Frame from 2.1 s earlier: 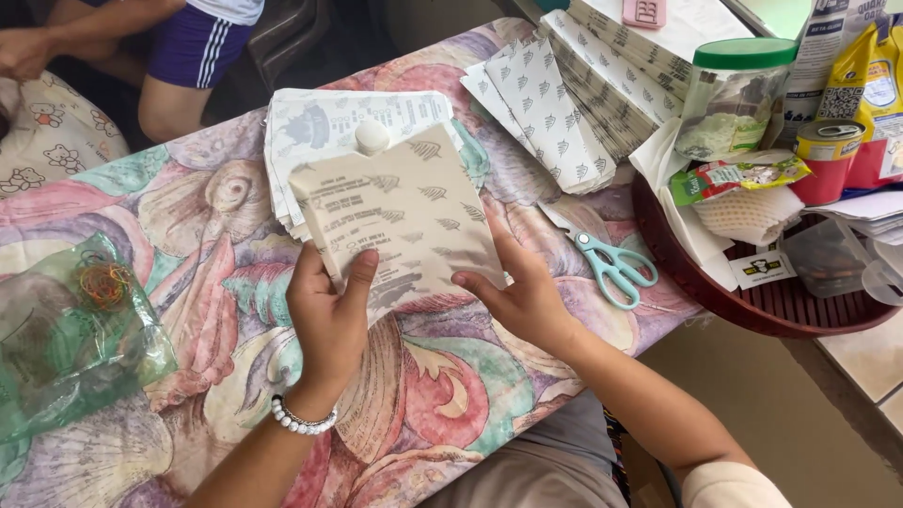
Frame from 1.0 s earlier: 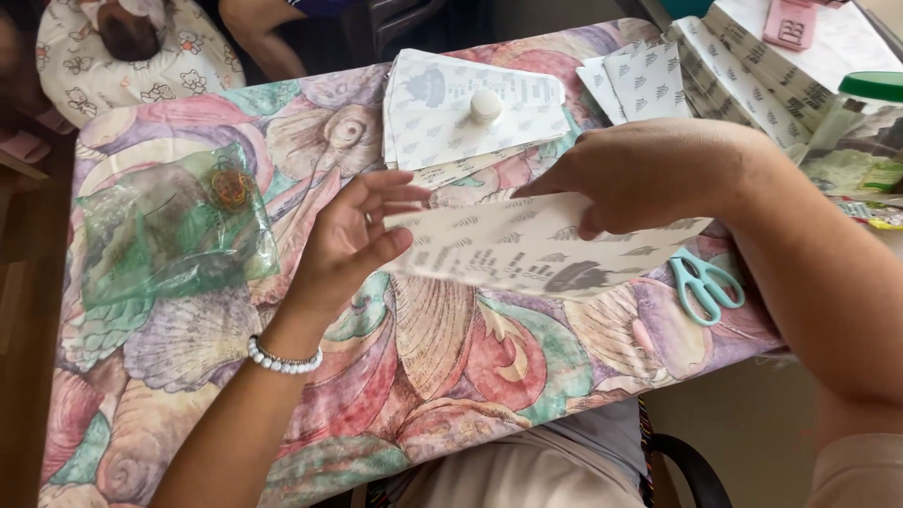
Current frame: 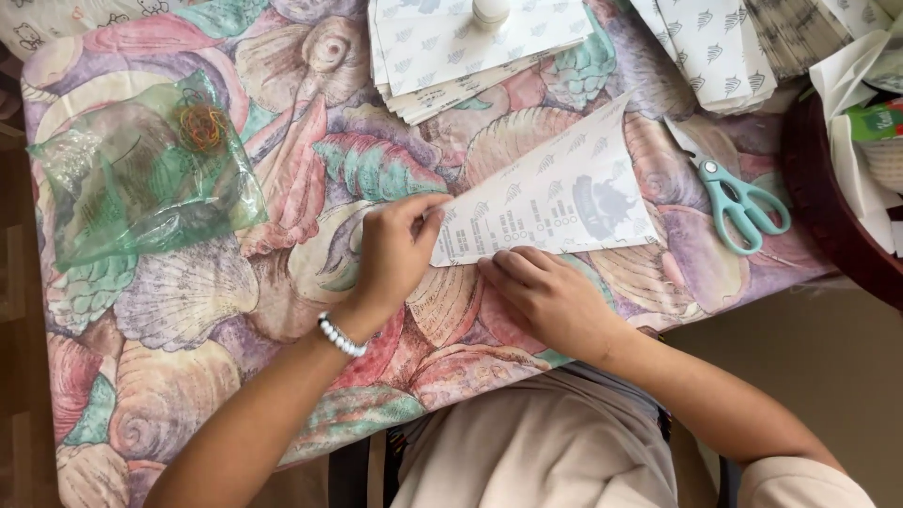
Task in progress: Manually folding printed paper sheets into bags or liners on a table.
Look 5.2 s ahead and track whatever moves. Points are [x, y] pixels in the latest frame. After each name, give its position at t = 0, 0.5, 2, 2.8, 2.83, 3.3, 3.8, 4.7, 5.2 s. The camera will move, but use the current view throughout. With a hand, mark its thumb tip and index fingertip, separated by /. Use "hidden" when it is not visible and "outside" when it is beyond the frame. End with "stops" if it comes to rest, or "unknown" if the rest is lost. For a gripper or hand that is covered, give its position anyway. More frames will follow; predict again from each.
leaf-printed tapered paper sheets: [557, 198] [569, 217] [550, 219] [555, 218] [555, 217] [556, 218] [559, 216] [568, 214] [556, 218]
left hand: [439, 215]/[452, 200] [448, 263]/[457, 249] [451, 262]/[462, 265] [468, 266]/[479, 263] [469, 266]/[479, 262] [460, 263]/[472, 266] stops
right hand: [498, 291]/[486, 270] [502, 291]/[490, 277] [535, 258]/[531, 263] [568, 257]/[563, 257] [574, 255]/[568, 255] [569, 259]/[562, 256] [556, 256]/[549, 256] [524, 261]/[521, 262] [581, 248]/[572, 251]

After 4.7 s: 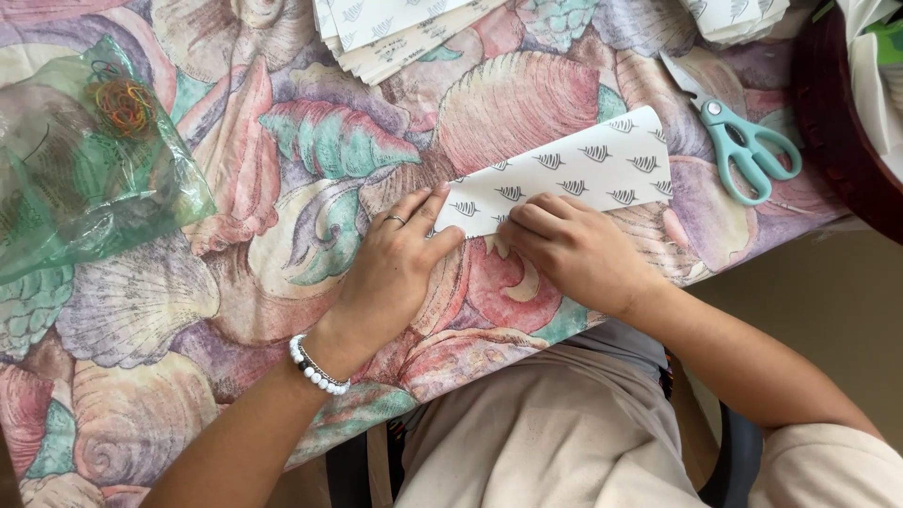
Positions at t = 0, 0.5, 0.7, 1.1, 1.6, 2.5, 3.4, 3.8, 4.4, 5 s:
left hand: [439, 240]/[454, 243] [444, 239]/[452, 241] [445, 241]/[453, 239] [445, 247]/[481, 222] [435, 251]/[489, 216] [440, 257]/[487, 218] [430, 254]/[502, 224] [438, 244]/[502, 226] [446, 244]/[502, 224] [453, 236]/[485, 235]
right hand: [511, 233]/[508, 234] [574, 211]/[564, 216] [573, 211]/[565, 220] [600, 212]/[590, 218] [544, 221]/[525, 191] [491, 208]/[472, 172] [659, 130]/[641, 120] [597, 224]/[595, 213] [585, 220]/[569, 216] [596, 214]/[599, 208]

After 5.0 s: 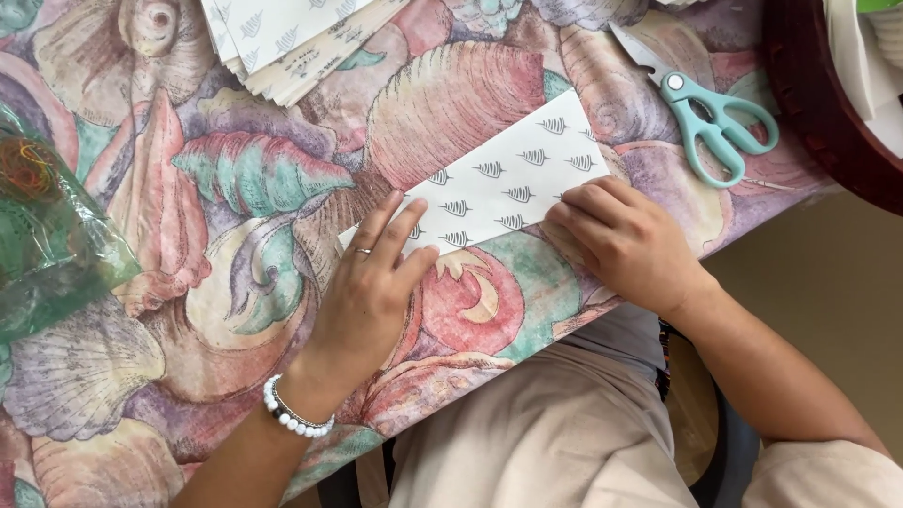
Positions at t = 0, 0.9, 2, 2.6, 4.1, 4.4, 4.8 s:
leaf-printed tapered paper sheets: [487, 183] [492, 178] [483, 187] [471, 187] [489, 186] [503, 148] [471, 15]
left hand: [399, 263]/[432, 257] [416, 265]/[430, 253] [398, 258]/[428, 257] [397, 257]/[409, 221] [445, 209]/[426, 178] [442, 185]/[435, 177] [464, 69]/[453, 77]
right hand: [549, 222]/[553, 214] [443, 217]/[426, 183] [523, 233]/[515, 233] [484, 235]/[466, 198] [540, 145]/[541, 125] [561, 114]/[592, 15] [518, 25]/outside

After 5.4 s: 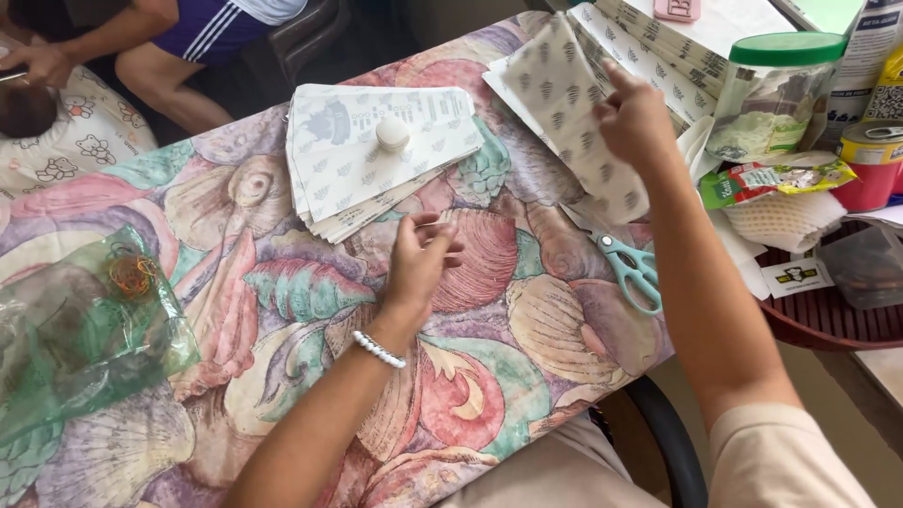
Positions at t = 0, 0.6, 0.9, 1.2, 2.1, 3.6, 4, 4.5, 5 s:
left hand: [452, 228]/[443, 220] [440, 243]/[427, 215] [442, 245]/[431, 216] [441, 244]/[432, 215] [350, 188]/[351, 184] [325, 194]/[305, 184] [353, 212]/[347, 194] [332, 194]/[333, 191] [332, 192]/[331, 179]
right hand: [599, 111]/[602, 63] [543, 8]/outside [526, 14]/outside [529, 86]/[541, 50] [385, 135]/[377, 92] [351, 192]/[352, 191] [353, 168]/[352, 168] [359, 186]/[348, 159] [356, 182]/[342, 130]

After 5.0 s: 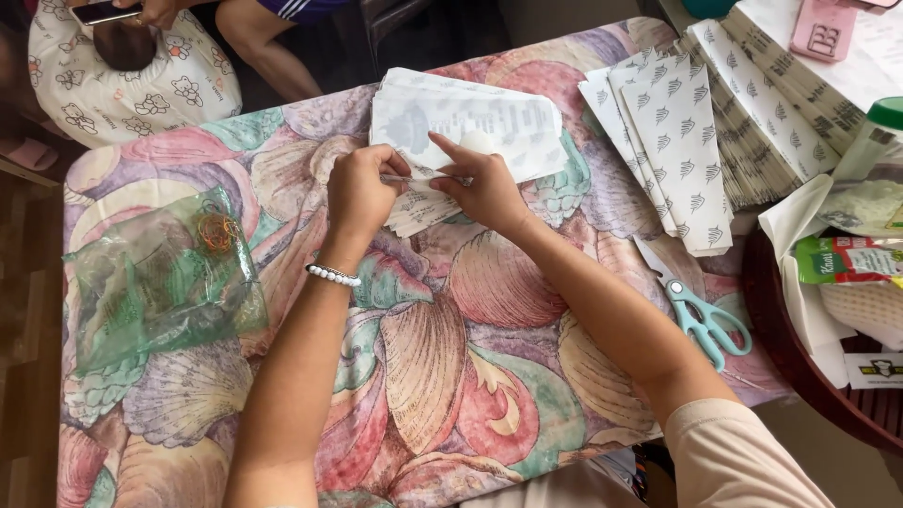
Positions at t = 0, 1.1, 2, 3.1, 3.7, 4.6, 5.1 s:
leaf-printed tapered paper sheets: [459, 145] [405, 158] [407, 229] [421, 238] [427, 244] [418, 237] [420, 235]
left hand: [406, 187]/[408, 175] [350, 153]/[343, 159] [324, 257]/[308, 230] [330, 290]/[328, 269] [338, 288]/[338, 265] [315, 285]/[317, 269] [330, 293]/[324, 278]
right hand: [432, 183]/[430, 131] [452, 152]/[444, 123] [499, 250]/[528, 182] [512, 255]/[548, 185] [510, 256]/[533, 190] [496, 255]/[517, 213] [505, 252]/[522, 231]

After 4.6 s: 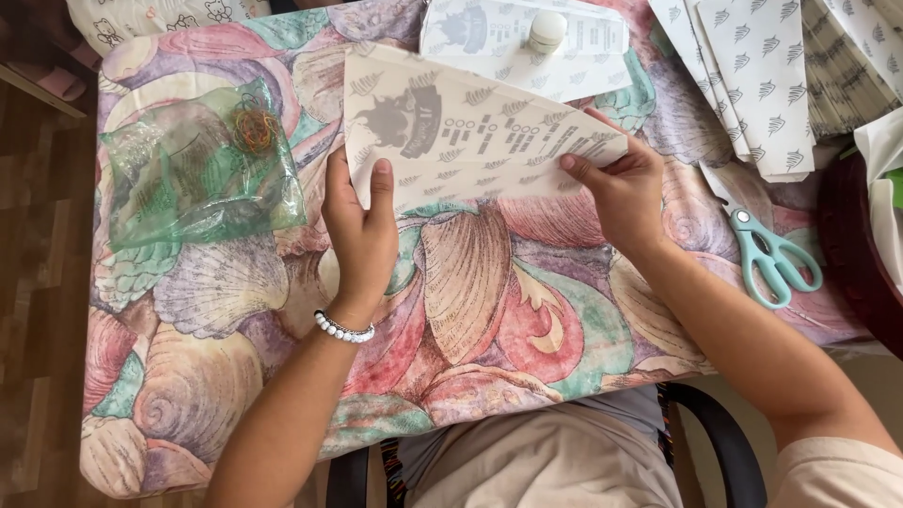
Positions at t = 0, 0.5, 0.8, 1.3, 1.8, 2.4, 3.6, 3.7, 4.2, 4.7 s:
leaf-printed tapered paper sheets: [473, 134] [473, 136] [477, 143] [465, 146] [553, 287] [516, 286] [516, 293] [516, 294] [517, 297] [524, 297]
left hand: [369, 159]/[369, 145] [384, 168]/[376, 155] [389, 171]/[369, 152] [390, 176]/[379, 165] [429, 299]/[368, 211] [438, 212]/[439, 216] [440, 217]/[437, 225] [439, 218]/[434, 227] [428, 220]/[424, 231] [449, 238]/[477, 211]
right hand: [555, 160]/[582, 114] [561, 164]/[582, 141] [554, 135]/[639, 59] [508, 93]/[509, 87] [533, 209]/[533, 210] [499, 208]/[497, 206] [515, 227]/[501, 224] [516, 226]/[498, 224] [515, 223]/[485, 225] [525, 219]/[501, 228]

